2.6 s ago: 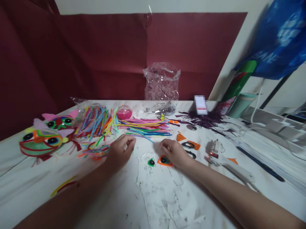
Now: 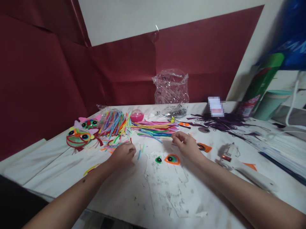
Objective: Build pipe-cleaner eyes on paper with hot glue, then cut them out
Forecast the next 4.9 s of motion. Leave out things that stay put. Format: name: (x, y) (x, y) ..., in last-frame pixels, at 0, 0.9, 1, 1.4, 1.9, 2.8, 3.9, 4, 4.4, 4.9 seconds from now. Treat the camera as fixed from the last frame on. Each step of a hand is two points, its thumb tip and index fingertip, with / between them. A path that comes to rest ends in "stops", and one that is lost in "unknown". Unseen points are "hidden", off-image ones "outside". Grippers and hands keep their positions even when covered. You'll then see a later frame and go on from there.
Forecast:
short light-green pipe cleaner: (143, 148) (161, 146) (161, 147) (160, 152) (160, 153) (158, 150) (156, 153) (156, 154) (158, 149) (158, 151)
left hand: (134, 151)/(135, 156) (162, 154)/(156, 148) (161, 156)/(156, 149) (158, 158)/(157, 152) (159, 155)/(159, 155) (155, 149)/(154, 153) (155, 149)/(156, 152) (155, 151)/(157, 154) (156, 150)/(156, 154) (156, 153)/(154, 157)
right hand: (173, 137)/(173, 140) (157, 149)/(162, 153) (157, 148)/(162, 155) (162, 155)/(162, 162) (160, 145)/(164, 157) (158, 148)/(159, 155) (159, 155)/(157, 160) (159, 156)/(158, 162) (161, 153)/(160, 158) (163, 147)/(160, 148)

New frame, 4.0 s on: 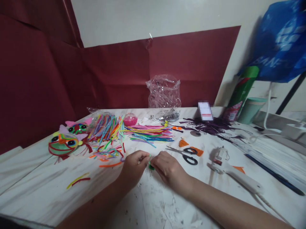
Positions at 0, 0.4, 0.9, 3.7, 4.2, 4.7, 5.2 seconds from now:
short light-green pipe cleaner: (150, 160) (152, 155) (152, 157) (149, 166) stops
left hand: (149, 157)/(150, 160) (150, 156)/(150, 160) (150, 159)/(148, 164) (149, 168)/(152, 167) stops
right hand: (153, 163)/(151, 169) (155, 160)/(154, 165) (157, 153)/(154, 153) (155, 201)/(154, 197) (155, 202)/(154, 197) unknown

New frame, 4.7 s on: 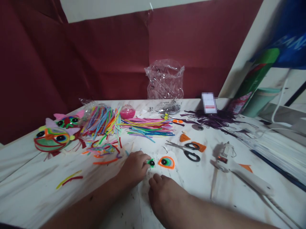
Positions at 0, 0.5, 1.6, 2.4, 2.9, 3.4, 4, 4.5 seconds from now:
white hot glue gun: (232, 165) (232, 165) (232, 165) (247, 163) (199, 157) (176, 162) (173, 163) (172, 162)
left hand: (146, 165)/(151, 161) (146, 165)/(151, 162) (142, 160)/(142, 167) (144, 166)/(145, 170) (143, 168)/(142, 175) (140, 173)/(143, 179) stops

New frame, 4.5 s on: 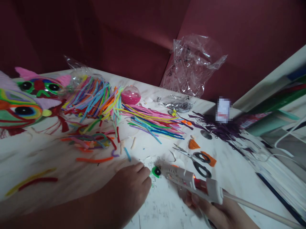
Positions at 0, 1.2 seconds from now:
right hand: (193, 193)/(188, 201) (192, 193)/(192, 208)

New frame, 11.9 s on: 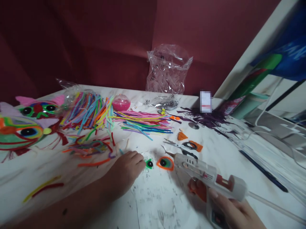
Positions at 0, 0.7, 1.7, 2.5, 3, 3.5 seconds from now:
white hot glue gun: (209, 178) (196, 177) stops
left hand: (141, 167)/(142, 170) (143, 163)/(146, 163) (141, 165)/(146, 160) (143, 165)/(148, 163) (140, 165)/(147, 162) (141, 162)/(144, 168)
right hand: (206, 188)/(198, 200) (195, 185)/(180, 190) (195, 185)/(182, 194) stops

